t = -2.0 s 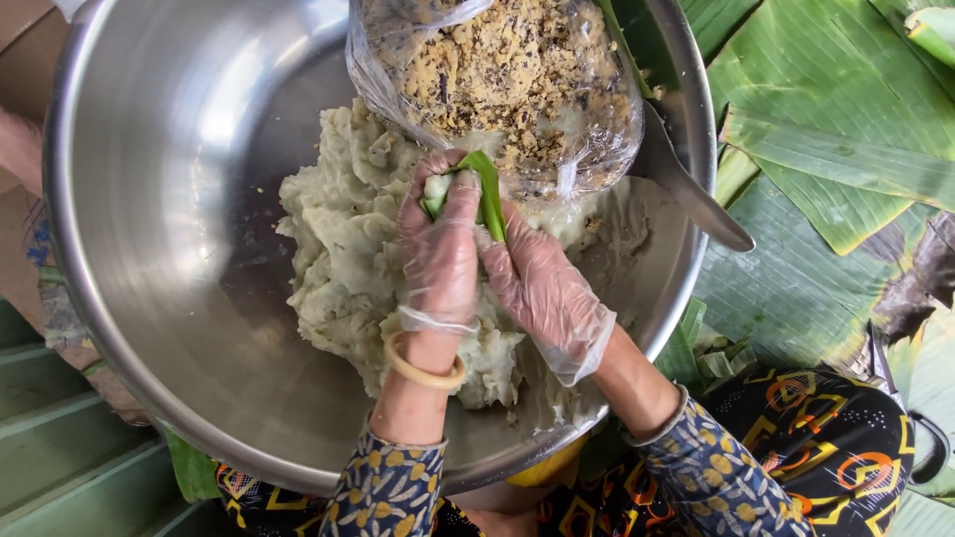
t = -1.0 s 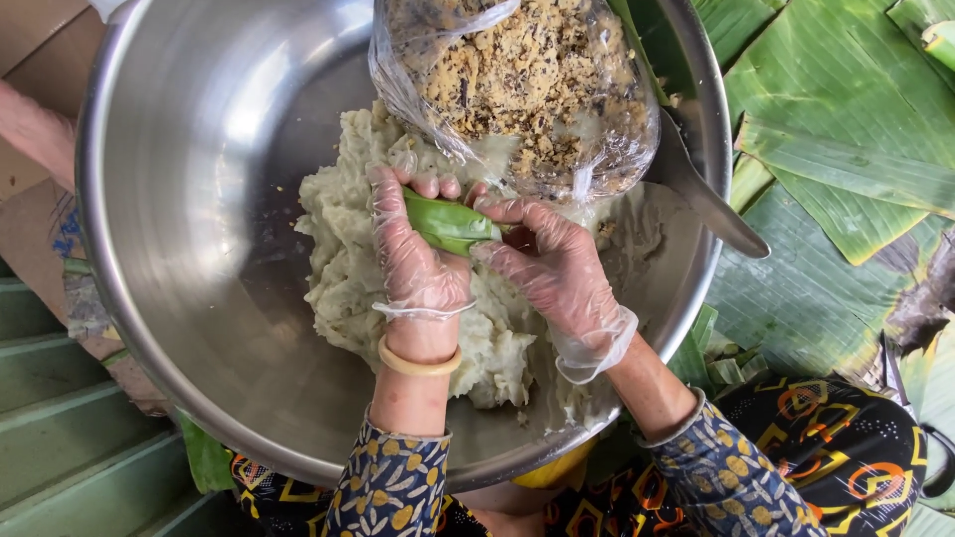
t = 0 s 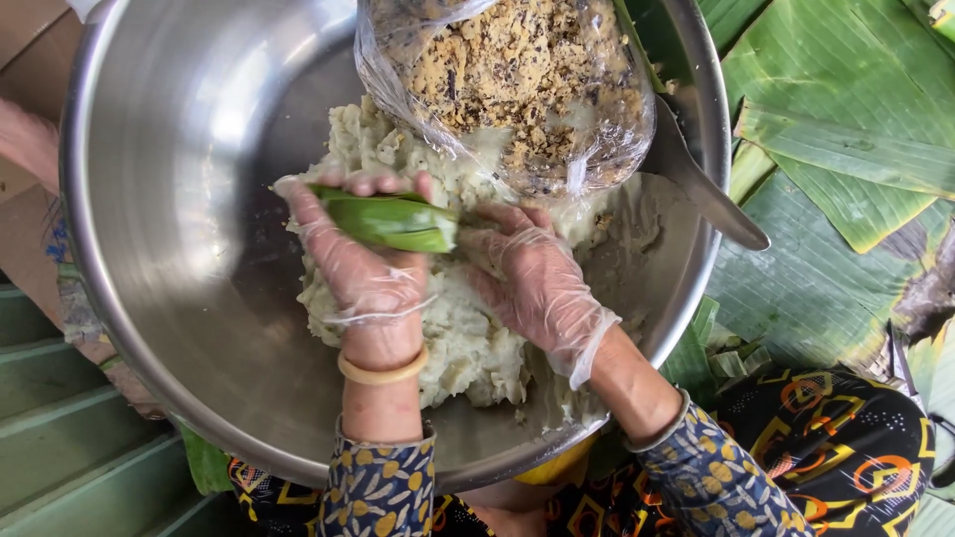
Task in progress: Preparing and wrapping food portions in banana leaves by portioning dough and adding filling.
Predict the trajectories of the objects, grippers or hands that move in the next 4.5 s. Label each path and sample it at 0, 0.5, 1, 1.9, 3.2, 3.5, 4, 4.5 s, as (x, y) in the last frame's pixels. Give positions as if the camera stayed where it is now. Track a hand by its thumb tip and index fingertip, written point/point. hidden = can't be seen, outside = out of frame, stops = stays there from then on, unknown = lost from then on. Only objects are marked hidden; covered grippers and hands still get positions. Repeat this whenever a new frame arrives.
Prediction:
rolled banana leaf parcel: (388, 222) (460, 221) (506, 161) (501, 171) (482, 224) (499, 222) (501, 248) (455, 229)
left hand: (288, 189)/(335, 183) (399, 180)/(429, 190) (375, 162)/(365, 141) (493, 180)/(488, 150) (453, 161)/(467, 143) (474, 140)/(489, 141) (504, 154)/(509, 148) (402, 169)/(433, 218)
right hand: (446, 239)/(465, 205) (467, 248)/(459, 187) (519, 200)/(523, 151) (474, 218)/(505, 141) (497, 223)/(477, 194) (506, 196)/(474, 199) (502, 190)/(491, 243) (466, 248)/(461, 219)

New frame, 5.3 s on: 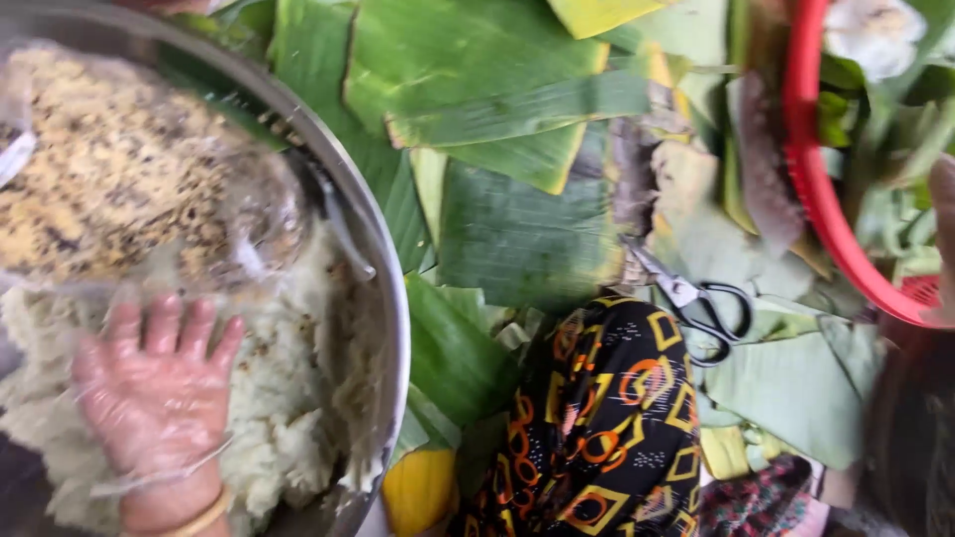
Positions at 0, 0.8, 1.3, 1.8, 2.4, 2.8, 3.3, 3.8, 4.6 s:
square banana leaf piece: (452, 358) (452, 358) (482, 293) (102, 435) (238, 470) stops
long banana leaf piece: hidden hidden hidden hidden (526, 179) outside (99, 460) (99, 460) outside
yellow banana leaf strip: (419, 489) (419, 489) (419, 489) (419, 489) (419, 489) (449, 478) (439, 191) (430, 208) (430, 208)
small green leaf scrap: hidden hidden hidden hidden hidden hidden hidden (496, 448) (494, 234)
left hand: (84, 337)/(129, 314) (126, 357)/(146, 307) (364, 465)/(366, 430) (479, 515)/(465, 484) (400, 492)/(391, 449) outside/(432, 493) (526, 360)/(458, 283) (470, 439)/(472, 428) (42, 493)/(19, 479)
right hand: (936, 165)/(927, 219) (456, 306)/(447, 246) (518, 251)/(510, 250) (376, 256)/(368, 236) (611, 138)/(634, 121) (413, 298)/(376, 268) (554, 210)/(543, 197) (490, 270)/(476, 249) (306, 404)/(279, 388)

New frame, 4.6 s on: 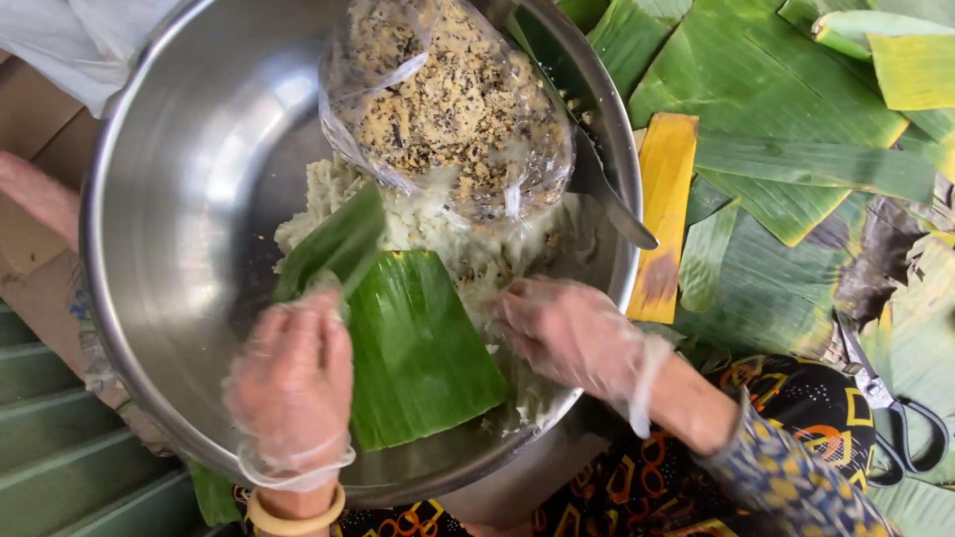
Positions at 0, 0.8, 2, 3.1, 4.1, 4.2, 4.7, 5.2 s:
square banana leaf piece: (418, 351) (418, 351) (192, 235) (267, 193) stops
long banana leaf piece: (331, 254) (374, 201) (281, 131) stops
pale dough portion: hidden hidden hidden hidden (516, 366) (490, 376) (466, 245) (407, 232)
left hand: (337, 313)/(335, 296) (397, 288)/(327, 221) (217, 265)/(172, 248) (427, 206)/(437, 169) (466, 203)/(466, 177) (460, 203)/(464, 178) (453, 217)/(464, 203) (408, 205)/(410, 186)
right hand: (511, 333)/(494, 312) (542, 315)/(553, 334) (449, 309)/(445, 279) (465, 385)/(432, 327) (515, 390)/(501, 369) (489, 393)/(479, 374) (482, 265)/(480, 209) (485, 160)/(475, 152)

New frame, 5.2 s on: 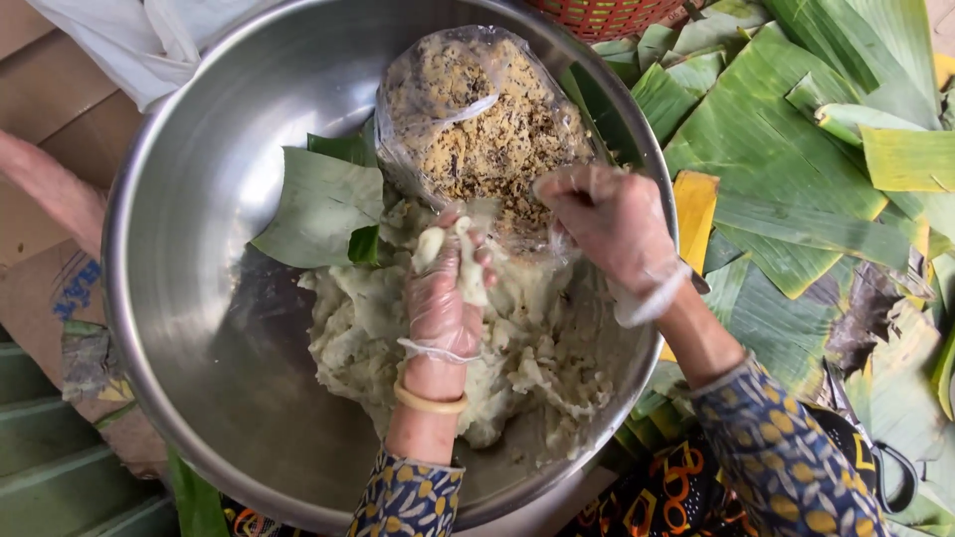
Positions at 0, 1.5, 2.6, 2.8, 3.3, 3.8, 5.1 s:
square banana leaf piece: (321, 209) (321, 209) (321, 209) (321, 209) (321, 209) (321, 209) (462, 224)
pale dough portion: (455, 257) (492, 256) (504, 271) (503, 252) (492, 257) (545, 260) hidden
left hand: (461, 231)/(462, 213) (455, 211)/(470, 201) (472, 229)/(478, 190) (460, 231)/(463, 194) (467, 242)/(463, 210) (372, 244)/(319, 208) (463, 237)/(467, 224)
right hand: (541, 196)/(530, 188) (497, 282)/(484, 256) (498, 275)/(512, 200) (505, 266)/(503, 206) (480, 278)/(485, 238) (562, 230)/(540, 216) (488, 265)/(485, 211)

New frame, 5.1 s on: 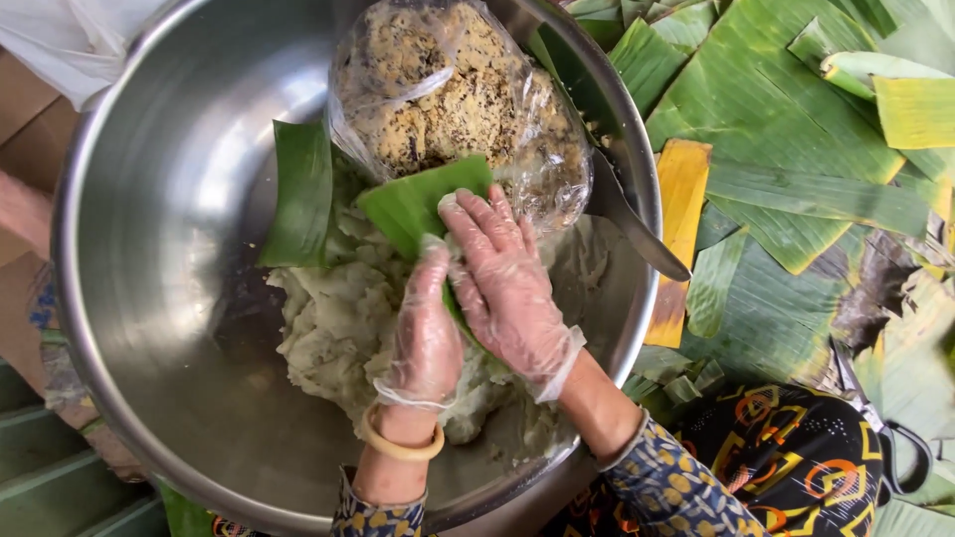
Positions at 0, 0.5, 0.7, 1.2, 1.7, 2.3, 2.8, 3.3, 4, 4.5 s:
square banana leaf piece: (425, 216) (431, 247) (456, 269) (444, 285) (409, 260) (377, 278) hidden hidden hidden hidden
long banana leaf piece: (301, 194) (301, 194) (301, 194) (301, 194) (301, 194) (301, 194) (302, 185) (394, 124) (413, 112) (413, 112)
pale dough portion: hidden hidden hidden hidden hidden hidden hidden hidden (488, 456) (443, 279)
left hand: (424, 231)/(436, 214) (320, 231)/(418, 188) (404, 223)/(442, 257) (443, 234)/(417, 216) (400, 213)/(430, 227) (359, 225)/(417, 268) (332, 260)/(286, 214) (477, 239)/(447, 183) (426, 230)/(437, 201) (431, 236)/(434, 224)
right hand: (451, 261)/(446, 201) (464, 270)/(463, 193) (438, 273)/(459, 221) (422, 286)/(427, 283) (429, 295)/(430, 247) (415, 323)/(420, 271) unknown

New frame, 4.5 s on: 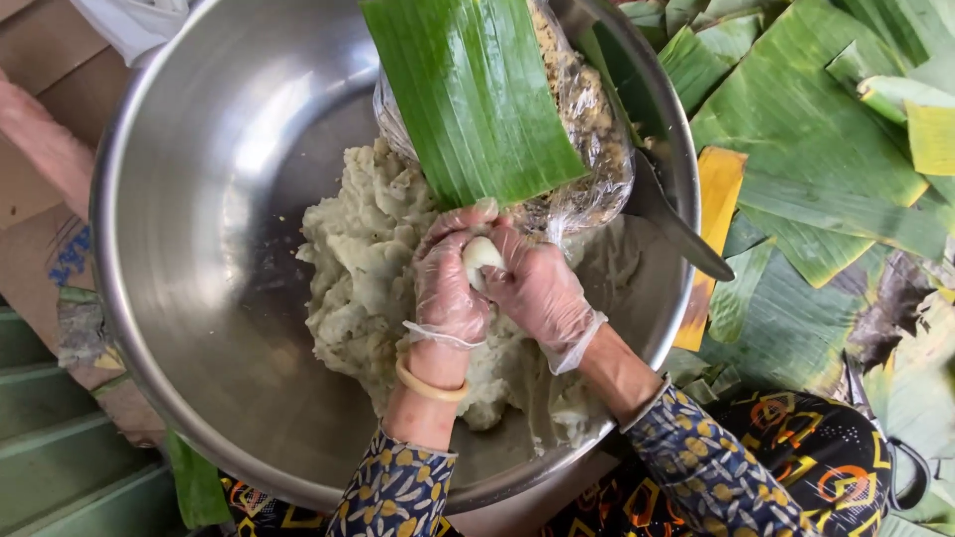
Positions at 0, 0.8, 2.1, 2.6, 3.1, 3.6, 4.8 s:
long banana leaf piece: (470, 94) (470, 94) (374, 148) (366, 164) stops
pale dough portion: (482, 261) (480, 217) (431, 226) (453, 221) (473, 227) (468, 226) (469, 200)
left hand: (479, 215)/(482, 204) (477, 184)/(466, 168) (427, 208)/(414, 173) (386, 197)/(420, 160) (464, 205)/(460, 176) (429, 182)/(471, 165) (414, 205)/(461, 186)
right hand: (481, 272)/(481, 223) (493, 262)/(490, 209) (535, 184)/(510, 158) (534, 165)/(543, 126) (562, 171)/(557, 167) (484, 239)/(474, 210) (475, 231)/(462, 168)

